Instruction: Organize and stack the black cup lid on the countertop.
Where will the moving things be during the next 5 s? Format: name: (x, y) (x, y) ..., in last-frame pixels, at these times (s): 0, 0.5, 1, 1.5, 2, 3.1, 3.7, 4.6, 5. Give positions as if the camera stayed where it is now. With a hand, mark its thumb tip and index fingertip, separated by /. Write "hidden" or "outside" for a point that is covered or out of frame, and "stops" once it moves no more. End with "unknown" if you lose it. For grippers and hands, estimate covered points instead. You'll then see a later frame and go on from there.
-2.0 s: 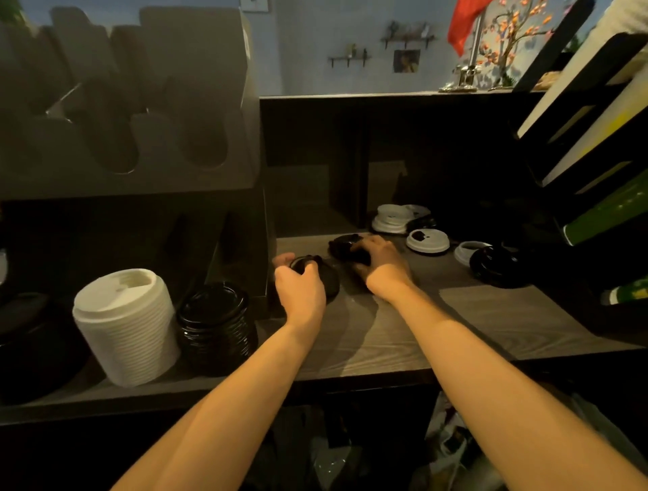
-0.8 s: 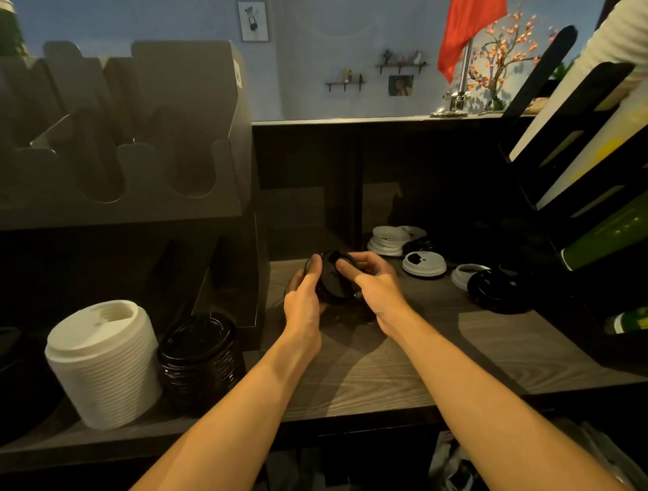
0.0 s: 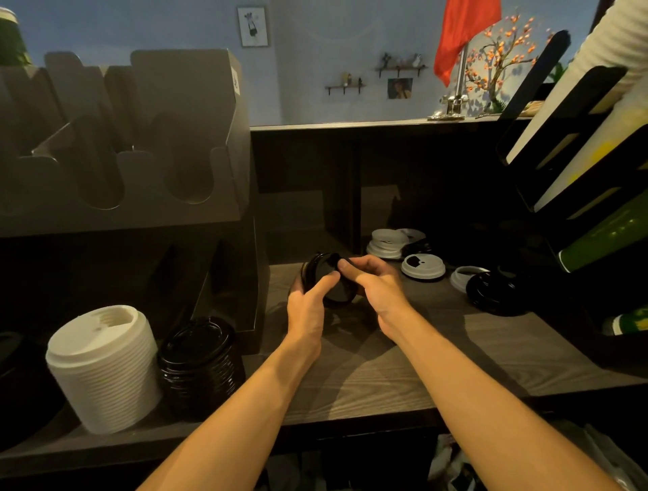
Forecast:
stack of black cup lids: (321, 278) (330, 279) (328, 275) (332, 277) (333, 278) (338, 313) (338, 313) (331, 280) (331, 281)
left hand: (338, 272)/(323, 265) (308, 267)/(324, 265) (312, 281)/(315, 269) (309, 261)/(312, 260) (319, 263)/(323, 255) (315, 265)/(313, 272) (304, 260)/(311, 264) (316, 274)/(317, 263) (312, 270)/(314, 265)
right hand: (340, 263)/(342, 263) (345, 259)/(348, 254) (345, 254)/(346, 246) (342, 259)/(346, 251) (350, 254)/(347, 245) (347, 255)/(347, 250) (350, 251)/(346, 249) (354, 253)/(351, 264) (352, 254)/(351, 253)

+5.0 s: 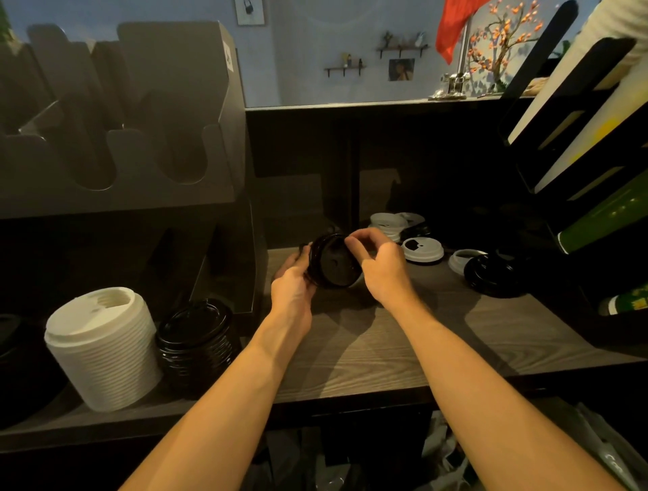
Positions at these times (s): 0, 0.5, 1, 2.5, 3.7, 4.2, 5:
stack of black cup lids: (328, 263) (335, 269) (330, 263) (338, 256) (305, 259) (314, 268) (339, 284)
black cup lid: (336, 260) (341, 268) (335, 262) (346, 256) (342, 246) (355, 255) (348, 284)
left hand: (309, 253)/(312, 248) (320, 248)/(338, 251) (326, 255)/(333, 246) (333, 253)/(334, 252) (306, 252)/(298, 252) (308, 257)/(295, 257) (340, 281)/(337, 265)
right hand: (349, 237)/(349, 236) (350, 244)/(346, 238) (330, 264)/(329, 231) (339, 257)/(346, 228) (331, 262)/(349, 224) (342, 272)/(358, 224) (335, 296)/(340, 257)

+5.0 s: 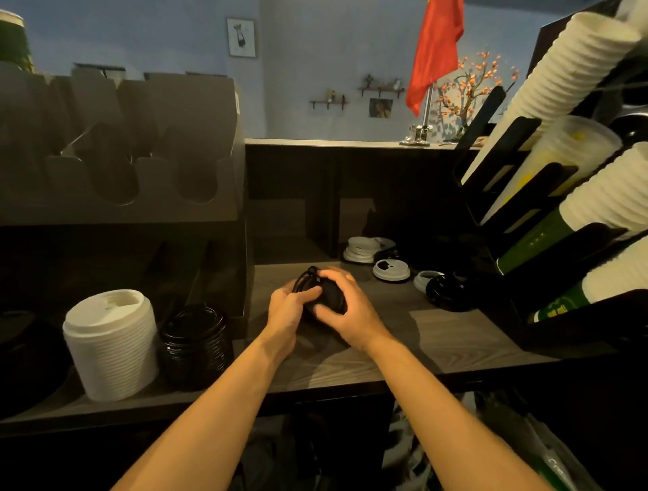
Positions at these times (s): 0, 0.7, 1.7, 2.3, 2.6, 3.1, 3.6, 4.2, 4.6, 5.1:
stack of black cup lids: (320, 294) (397, 288) (373, 263) (357, 256) (351, 256) (352, 255) (348, 256) (338, 265) (316, 282) (325, 286)
black cup lid: hidden hidden hidden hidden hidden hidden hidden (424, 282) (424, 282) (406, 279)
white and clear lids: (362, 249) (362, 249) (362, 249) (362, 249) (362, 249) (362, 244) (369, 258) (349, 282) (334, 297) (295, 299)
left hand: (320, 292)/(318, 279) (398, 277)/(382, 268) (369, 248)/(365, 244) (350, 242)/(349, 240) (343, 243)/(343, 240) (343, 242)/(341, 240) (337, 243)/(336, 241) (326, 248)/(323, 244) (302, 267)/(302, 265) (311, 267)/(310, 264)
right hand: (316, 305)/(321, 271) (436, 288)/(447, 267) (410, 254)/(425, 236) (378, 268)/(384, 255) (369, 229)/(382, 223) (349, 246)/(358, 247) (357, 241)/(373, 239) (343, 276)/(348, 267) (329, 271)/(324, 262) (391, 282)/(405, 273)

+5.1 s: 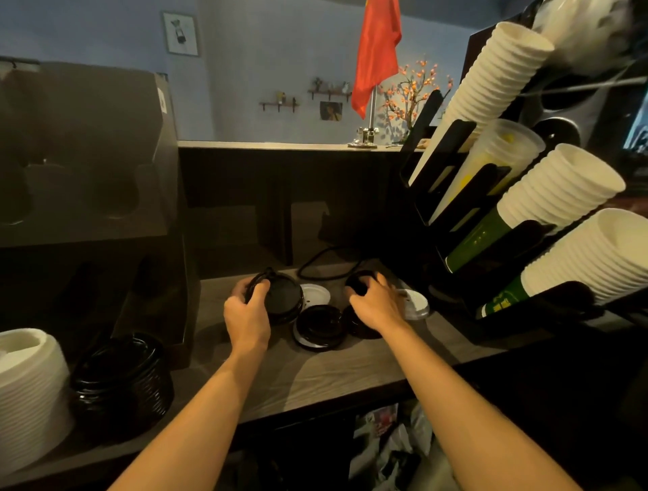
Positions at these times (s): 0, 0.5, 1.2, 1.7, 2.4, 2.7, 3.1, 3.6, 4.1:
stack of black cup lids: (277, 299) (278, 302) (248, 327) (200, 300) outside outside outside outside outside
black cup lid: (362, 283) (332, 293) stops
left hand: (261, 279)/(261, 276) (263, 283)/(259, 279) (244, 311)/(236, 297) (177, 287)/(170, 271) outside outside outside outside outside
right hand: (347, 287)/(361, 277) (350, 285)/(343, 280) (259, 303)/(254, 292) (229, 272)/(225, 267) outside outside outside outside outside

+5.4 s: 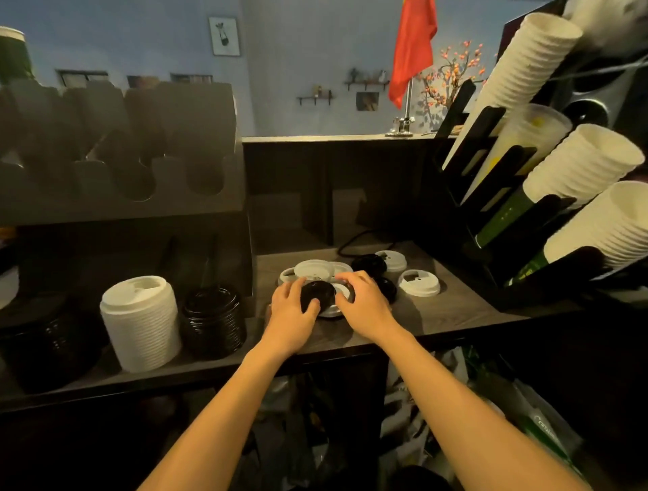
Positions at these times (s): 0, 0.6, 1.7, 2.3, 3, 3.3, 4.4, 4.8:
black cup lid: (317, 296) (322, 291) (319, 287) (321, 284) (312, 285) stops
black cup lid: (384, 289) (364, 288) (326, 288) hidden hidden hidden hidden hidden
black cup lid: hidden hidden hidden (356, 295) (356, 295) (349, 293) (320, 283) hidden
left hand: (316, 298)/(303, 277) (331, 306)/(305, 275) (313, 267)/(317, 266) (322, 279)/(318, 270) (307, 270)/(306, 268) (308, 269)/(305, 267) (312, 268)/(313, 262) (310, 270)/(304, 266)
right hand: (337, 292)/(334, 277) (350, 297)/(370, 269) (314, 311)/(328, 263) (352, 265)/(356, 253) (351, 267)/(365, 254) (335, 301)/(348, 274) (320, 305)/(320, 256) (347, 274)/(353, 249)

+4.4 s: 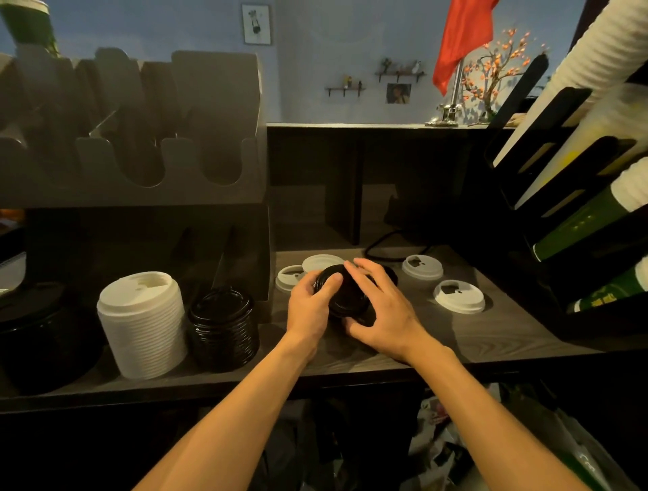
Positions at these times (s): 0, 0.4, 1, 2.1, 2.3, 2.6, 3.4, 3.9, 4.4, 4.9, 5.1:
black cup lid: (338, 292) (335, 291) (325, 283) (333, 282) (331, 284) (300, 281) (297, 272) (295, 275) (314, 277) (318, 284) (321, 283)
black cup lid: (386, 275) (386, 275) (370, 295) (340, 280) (338, 283) hidden hidden hidden hidden hidden hidden
white cup lid: hidden hidden hidden hidden hidden (328, 296) (355, 287) (370, 291) (388, 296) stops
black cup lid: hidden hidden hidden hidden hidden hidden (325, 302) (341, 288) (326, 276) (342, 267) (335, 276)
left hand: (338, 274)/(338, 266) (335, 276)/(328, 270) (329, 275)/(319, 269) (340, 279)/(328, 269) (332, 279)/(324, 270) (299, 271)/(289, 272) (293, 265)/(284, 269) (299, 269)/(284, 269) (309, 268)/(311, 265) (304, 264)/(308, 269) (300, 261)/(307, 269)
right hand: (345, 317)/(347, 260) (376, 281)/(385, 252) (352, 301)/(369, 284) (325, 299)/(348, 257) (328, 295)/(344, 262) (338, 298)/(353, 263) (342, 295)/(357, 267) (323, 298)/(347, 272) (314, 289)/(326, 267) (332, 273)/(355, 252) (324, 280)/(348, 257)

